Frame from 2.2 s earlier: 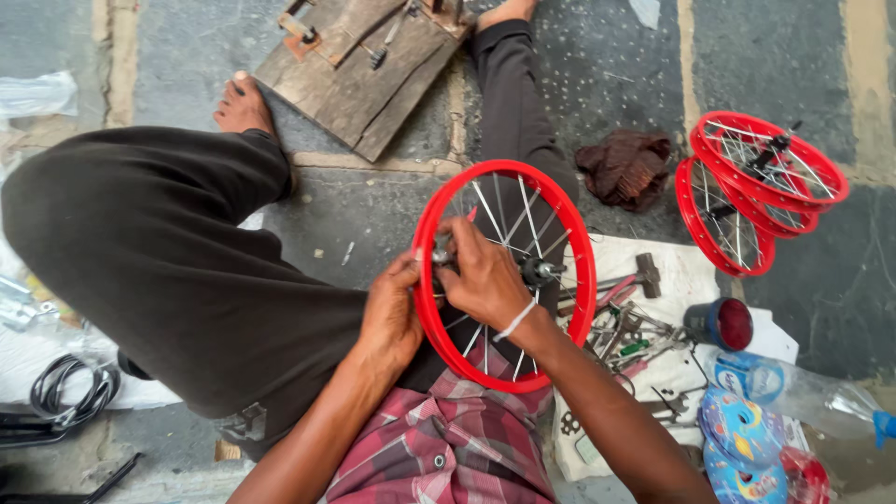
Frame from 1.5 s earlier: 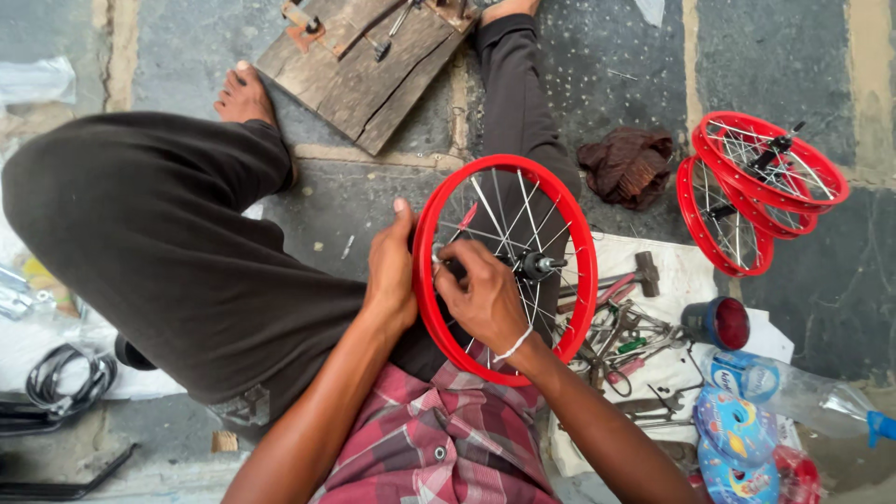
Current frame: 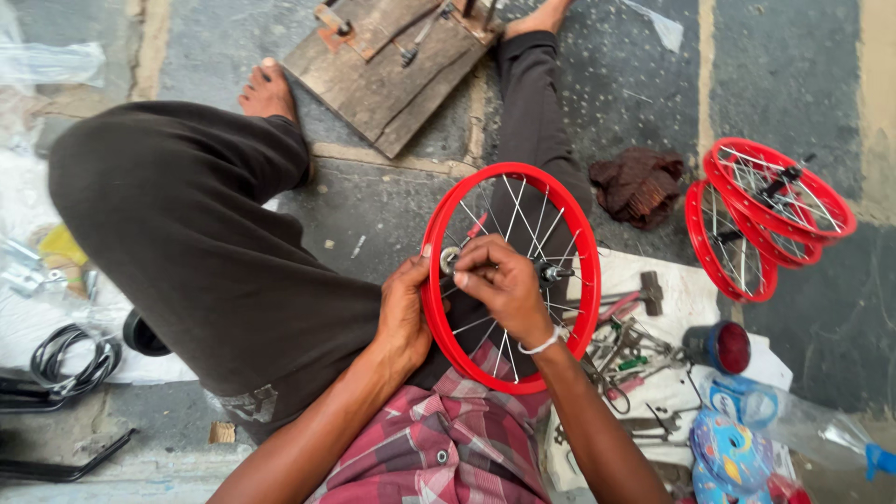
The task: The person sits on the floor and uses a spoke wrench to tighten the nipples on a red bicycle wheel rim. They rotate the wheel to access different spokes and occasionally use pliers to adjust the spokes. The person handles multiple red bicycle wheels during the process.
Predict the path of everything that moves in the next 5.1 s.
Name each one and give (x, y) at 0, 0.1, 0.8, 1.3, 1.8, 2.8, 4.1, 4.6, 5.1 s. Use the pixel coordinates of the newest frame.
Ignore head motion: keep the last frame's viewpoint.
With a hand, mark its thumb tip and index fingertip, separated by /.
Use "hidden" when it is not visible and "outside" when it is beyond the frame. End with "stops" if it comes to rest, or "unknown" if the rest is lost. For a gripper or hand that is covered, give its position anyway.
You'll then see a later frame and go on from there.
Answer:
round metal spoke wrench: (451, 260) (457, 264) (456, 263) (461, 264) (471, 267) (458, 271) (456, 260) (457, 277) (479, 272)
left hand: (425, 254)/(436, 261) (427, 252)/(439, 261) (432, 254)/(447, 252) (435, 259)/(451, 258) (441, 223)/(448, 251) (431, 262)/(443, 270) (434, 257)/(450, 258) (420, 231)/(445, 250) (433, 258)/(445, 270)
right hand: (455, 275)/(457, 263) (462, 270)/(471, 250) (461, 276)/(463, 267) (460, 279)/(470, 247) (468, 278)/(477, 266) (459, 276)/(460, 262) (453, 276)/(463, 266) (455, 285)/(464, 280) (473, 280)/(486, 261)

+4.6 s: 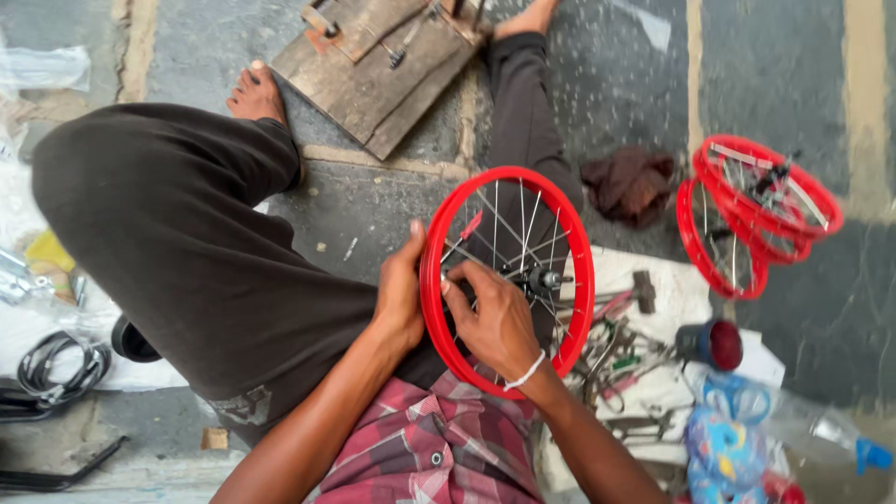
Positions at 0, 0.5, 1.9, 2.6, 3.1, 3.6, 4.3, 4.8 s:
round metal spoke wrench: (449, 279) (472, 273) (449, 265) (454, 289) (456, 260) (452, 261) (461, 261) (468, 262)
left hand: (414, 233)/(438, 252) (426, 260)/(438, 272) (435, 252)/(448, 251) (426, 238)/(433, 244) (426, 249)/(439, 267) (428, 259)/(438, 254) (435, 262)/(447, 252) (432, 257)/(440, 252)
right hand: (448, 286)/(457, 281) (466, 282)/(479, 262) (447, 279)/(455, 264) (448, 285)/(461, 287) (452, 276)/(453, 239) (444, 275)/(447, 245) (454, 270)/(468, 248) (458, 267)/(469, 252)

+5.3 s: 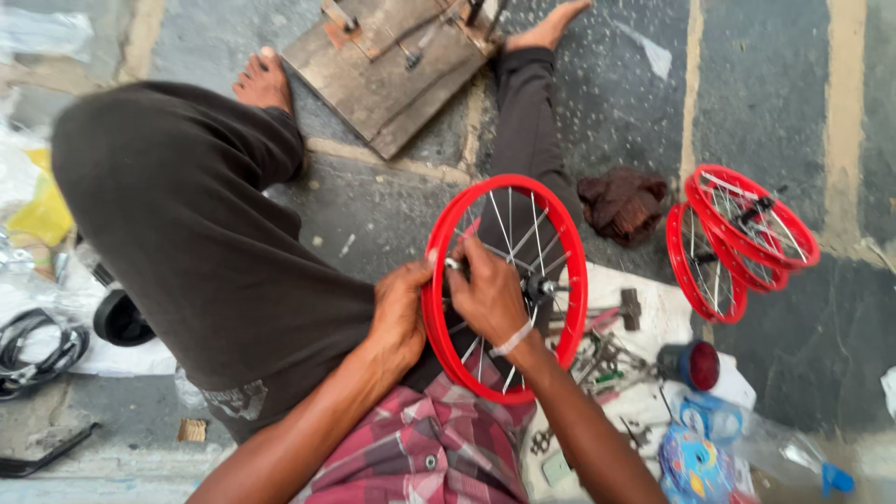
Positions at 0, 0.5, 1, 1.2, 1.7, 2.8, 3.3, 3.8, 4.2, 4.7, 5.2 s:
round metal spoke wrench: (455, 263) (477, 263) (459, 261) (456, 259) (459, 263) (442, 276) (449, 278) (451, 280) (447, 279) (459, 302) (440, 293)
left hand: (431, 260)/(430, 267) (427, 250)/(434, 266) (432, 257)/(441, 265) (434, 259)/(444, 262) (439, 255)/(450, 256) (415, 266)/(424, 268) (423, 272)/(436, 270) (419, 277)/(426, 277) (414, 278)/(426, 280) (407, 264)/(415, 280) (408, 281)/(424, 286)
right hand: (449, 264)/(459, 250) (467, 278)/(487, 256) (453, 281)/(460, 250) (456, 275)/(462, 256) (454, 285)/(464, 271) (443, 281)/(444, 266) (443, 286)/(460, 266) (451, 284)/(456, 249) (448, 283)/(455, 269) (453, 317)/(465, 305) (442, 313)/(443, 275)

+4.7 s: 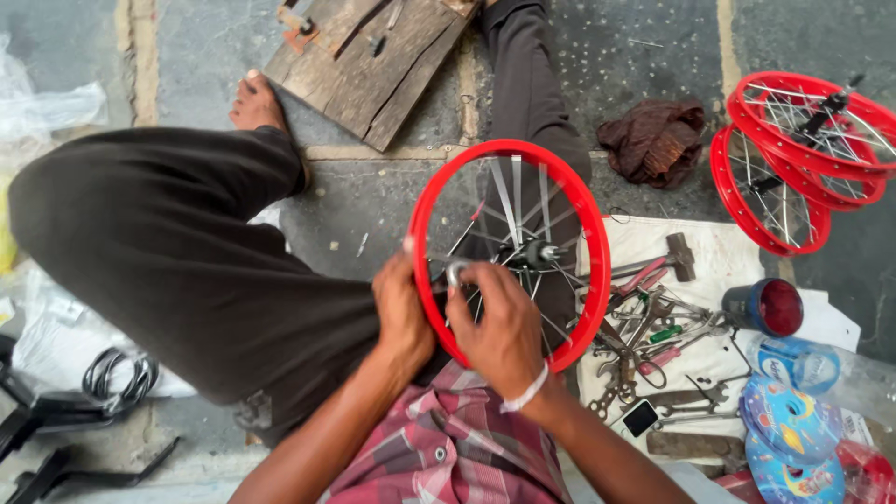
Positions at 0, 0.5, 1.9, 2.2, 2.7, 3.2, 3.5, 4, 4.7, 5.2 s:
round metal spoke wrench: (458, 273) (444, 265) (443, 266) (455, 276) (434, 250) (440, 252) (437, 247) (457, 250) (438, 253) (442, 249)
left hand: (408, 242)/(421, 256) (412, 259)/(430, 261) (422, 253)/(437, 250) (407, 237)/(422, 249) (408, 248)/(423, 254) (415, 249)/(430, 251) (413, 251)/(425, 243) (402, 227)/(418, 254) (415, 249)/(426, 252) (416, 248)/(431, 253)
right hand: (454, 290)/(465, 275) (449, 286)/(444, 247) (449, 271)/(449, 247) (446, 278)/(458, 273) (433, 267)/(428, 229) (441, 259)/(452, 239) (438, 251)/(440, 231) (454, 262)/(465, 247) (434, 257)/(436, 239) (442, 265)/(437, 233)

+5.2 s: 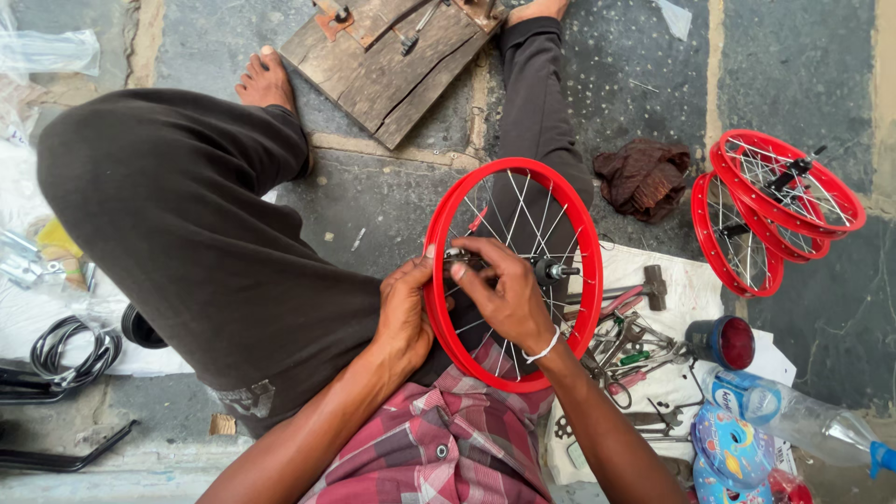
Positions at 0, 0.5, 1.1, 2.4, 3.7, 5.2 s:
round metal spoke wrench: (456, 255) (454, 253) (478, 260) (457, 259) (452, 268) (453, 258)
right hand: (455, 269)/(453, 238) (456, 279)/(465, 258) (472, 272)/(484, 258) (456, 276)/(464, 265) (449, 278)/(457, 266) (468, 265)/(463, 245)

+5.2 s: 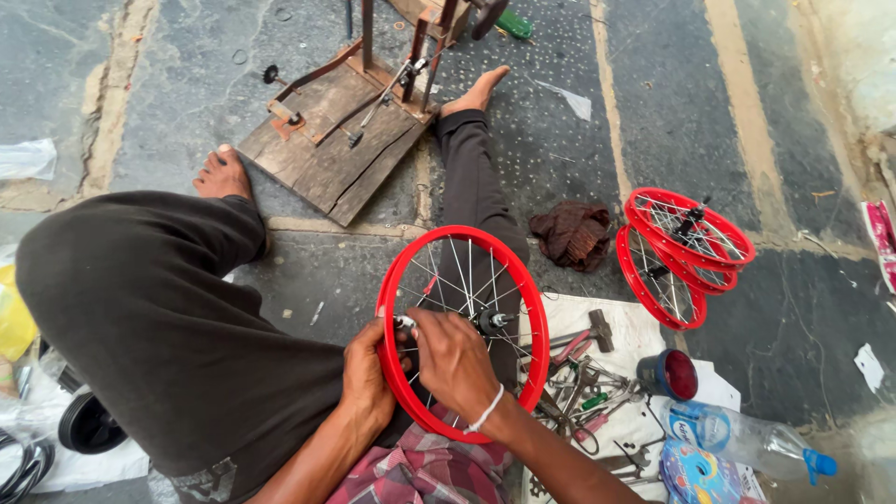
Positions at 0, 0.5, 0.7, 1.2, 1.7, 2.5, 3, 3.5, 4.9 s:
red spoked bicycle wheel: (462, 335) (462, 336) (462, 339) (462, 338) (462, 336) (465, 339) (472, 330) (508, 323) (482, 321)
round metal spoke wrench: (405, 323) (407, 322) (411, 321) (404, 322) (405, 325) (416, 321) (442, 304) (561, 302) (573, 283)
left hand: (380, 319)/(395, 322) (382, 320)/(393, 322) (385, 319)/(395, 323) (380, 317)/(389, 314) (379, 319)/(393, 318) (389, 310)/(405, 309) (421, 296)/(431, 286) (542, 324)/(553, 321) (430, 275)/(429, 266)
right hand: (419, 329)/(413, 311) (417, 318)/(413, 307) (414, 321)/(411, 304) (403, 337)/(414, 333) (401, 340)/(407, 315) (410, 335)/(421, 310) (438, 310)/(441, 307) (586, 291)/(564, 303) (598, 270)/(577, 295)

